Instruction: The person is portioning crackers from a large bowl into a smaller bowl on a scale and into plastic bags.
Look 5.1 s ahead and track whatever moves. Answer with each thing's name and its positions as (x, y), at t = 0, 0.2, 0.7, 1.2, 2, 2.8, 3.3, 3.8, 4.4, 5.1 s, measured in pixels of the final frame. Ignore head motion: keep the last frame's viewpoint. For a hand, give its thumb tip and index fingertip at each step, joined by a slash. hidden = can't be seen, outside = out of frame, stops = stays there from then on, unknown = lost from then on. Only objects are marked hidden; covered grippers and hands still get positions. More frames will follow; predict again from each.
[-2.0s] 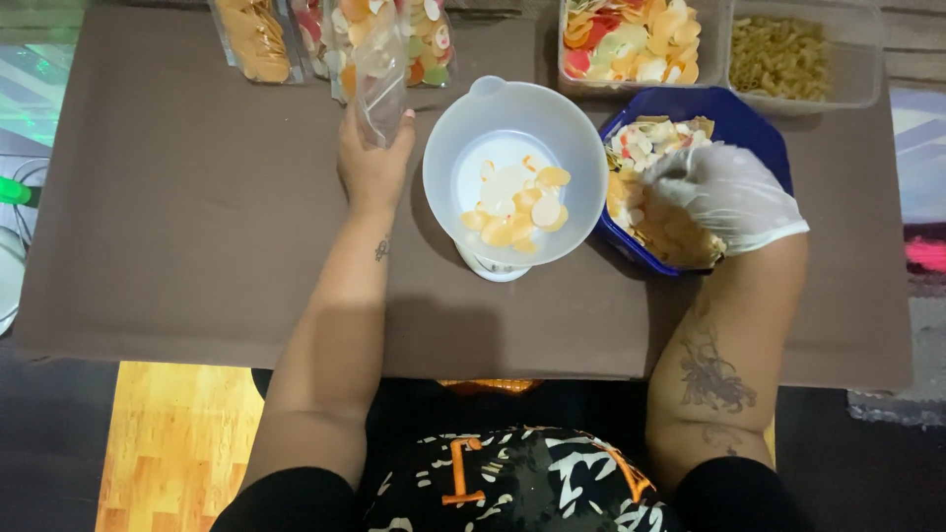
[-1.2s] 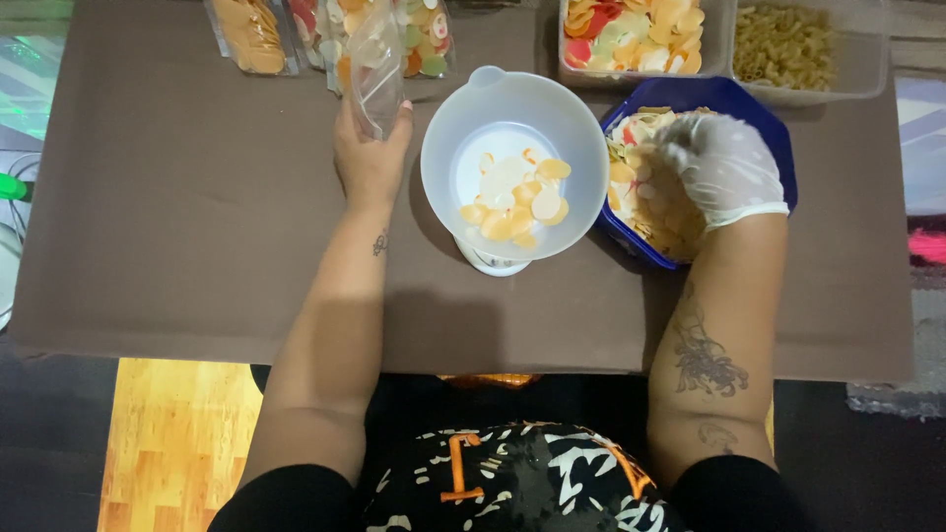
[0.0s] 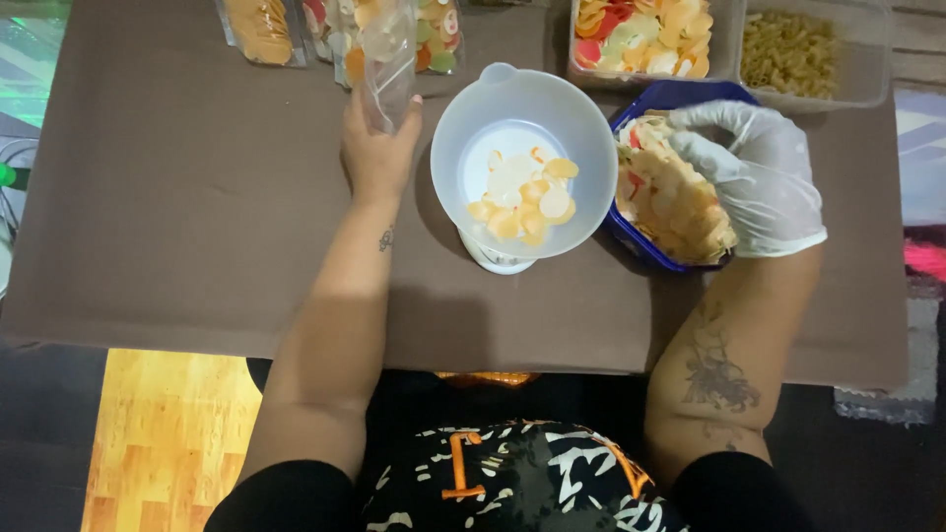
left hand: (416, 100)/(371, 80) (413, 101)/(367, 73) (414, 99)/(373, 71) stops
right hand: (668, 136)/(666, 127) (666, 173)/(669, 169) (652, 206)/(668, 200) (652, 145)/(678, 150) (740, 135)/(732, 108) (652, 176)/(659, 189) (646, 183)/(651, 183) (658, 183)/(650, 187) (666, 176)/(652, 160) (562, 181)/(549, 160)

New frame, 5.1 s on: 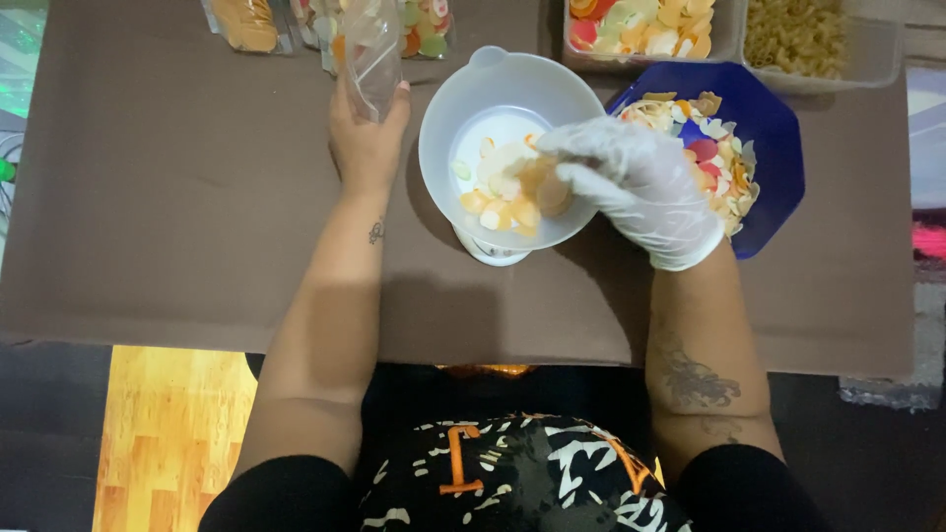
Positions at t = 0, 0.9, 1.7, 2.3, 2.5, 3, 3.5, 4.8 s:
left hand: (401, 89)/(360, 48) (400, 90)/(356, 44) (402, 87)/(358, 49) (402, 87)/(362, 56) (401, 88)/(364, 49) (399, 92)/(358, 49) (416, 99)/(374, 64) (401, 110)/(372, 81)
right hand: (559, 168)/(545, 145) (632, 188)/(652, 184) (694, 119)/(671, 98) (678, 189)/(678, 178) (681, 159)/(686, 162) (564, 166)/(548, 147) (670, 121)/(669, 90) (669, 161)/(666, 155)

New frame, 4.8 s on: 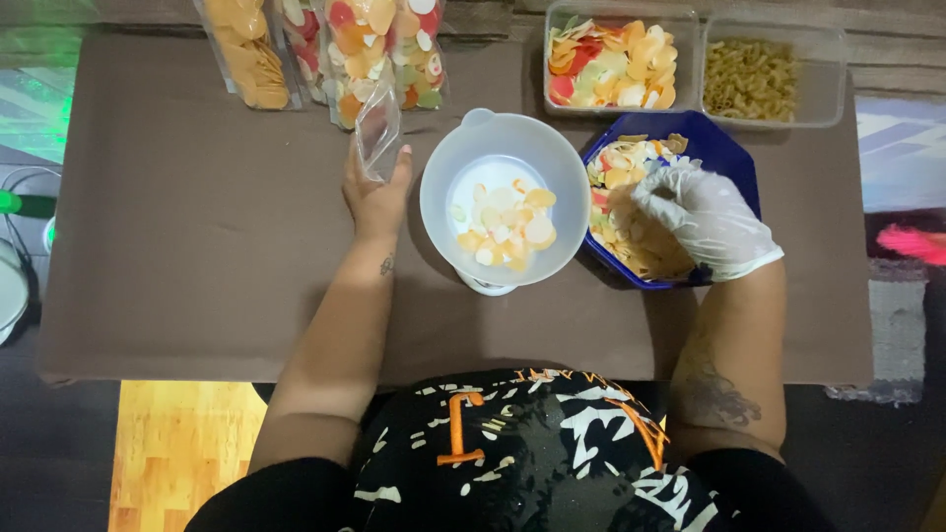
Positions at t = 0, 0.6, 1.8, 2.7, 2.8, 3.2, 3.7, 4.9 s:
left hand: (402, 155)/(375, 132) (410, 147)/(377, 123) (401, 144)/(362, 128) (403, 143)/(366, 115) (404, 144)/(365, 117) (400, 148)/(370, 121) (405, 142)/(362, 130) (398, 149)/(364, 122)
right hand: (644, 199)/(641, 192) (498, 232)/(488, 217) (642, 231)/(642, 211) (506, 244)/(487, 221) (545, 211)/(532, 182) (677, 164)/(693, 184) (685, 183)/(678, 174) (601, 164)/(581, 128)

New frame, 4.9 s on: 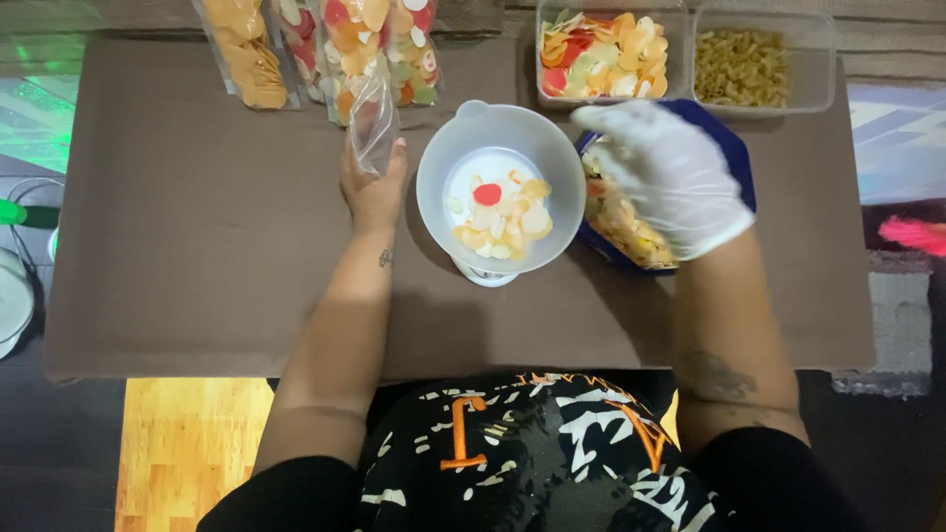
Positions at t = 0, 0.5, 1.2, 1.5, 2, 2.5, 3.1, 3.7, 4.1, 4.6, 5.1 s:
right hand: (598, 150)/(577, 115) (650, 259)/(657, 185) (673, 182)/(686, 139) (634, 262)/(641, 232) (635, 214)/(633, 202) (650, 170)/(650, 172) (657, 249)/(660, 225) (648, 236)/(651, 225) (615, 184)/(615, 172) (510, 208)/(498, 198) (646, 182)/(640, 176)

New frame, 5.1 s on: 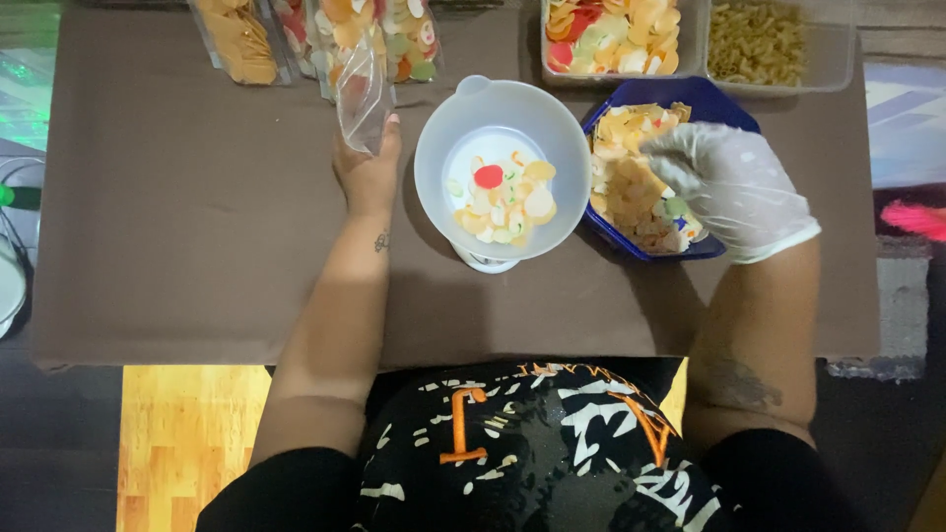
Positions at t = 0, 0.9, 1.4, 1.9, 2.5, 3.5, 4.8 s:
left hand: (391, 120)/(365, 104) (391, 119)/(373, 109) (397, 112)/(364, 101) (392, 115)/(358, 106) (395, 108)/(364, 99) (388, 120)/(358, 85) (388, 118)/(360, 104)
right hand: (654, 163)/(647, 156) (668, 207)/(681, 201) (555, 187)/(552, 184) (679, 201)/(698, 188) (665, 161)/(667, 156) (669, 170)/(664, 181) (687, 208)/(687, 202)

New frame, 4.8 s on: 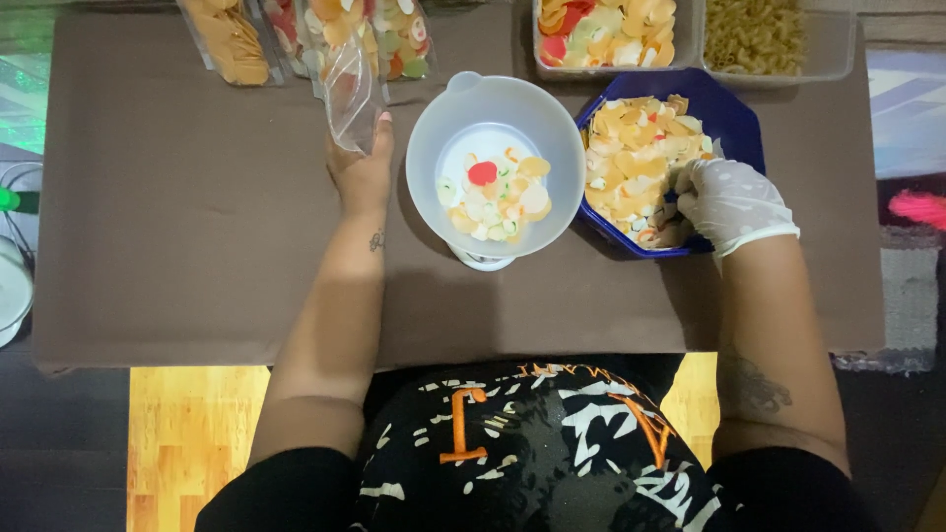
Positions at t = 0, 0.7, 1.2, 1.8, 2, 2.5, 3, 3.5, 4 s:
right hand: (686, 203)/(686, 197) (608, 179)/(592, 170) (672, 197)/(660, 180) (650, 210)/(667, 199) (668, 177)/(675, 171) (651, 230)/(660, 229) (644, 215)/(657, 201) (661, 187)/(661, 181) (552, 178)/(546, 164)

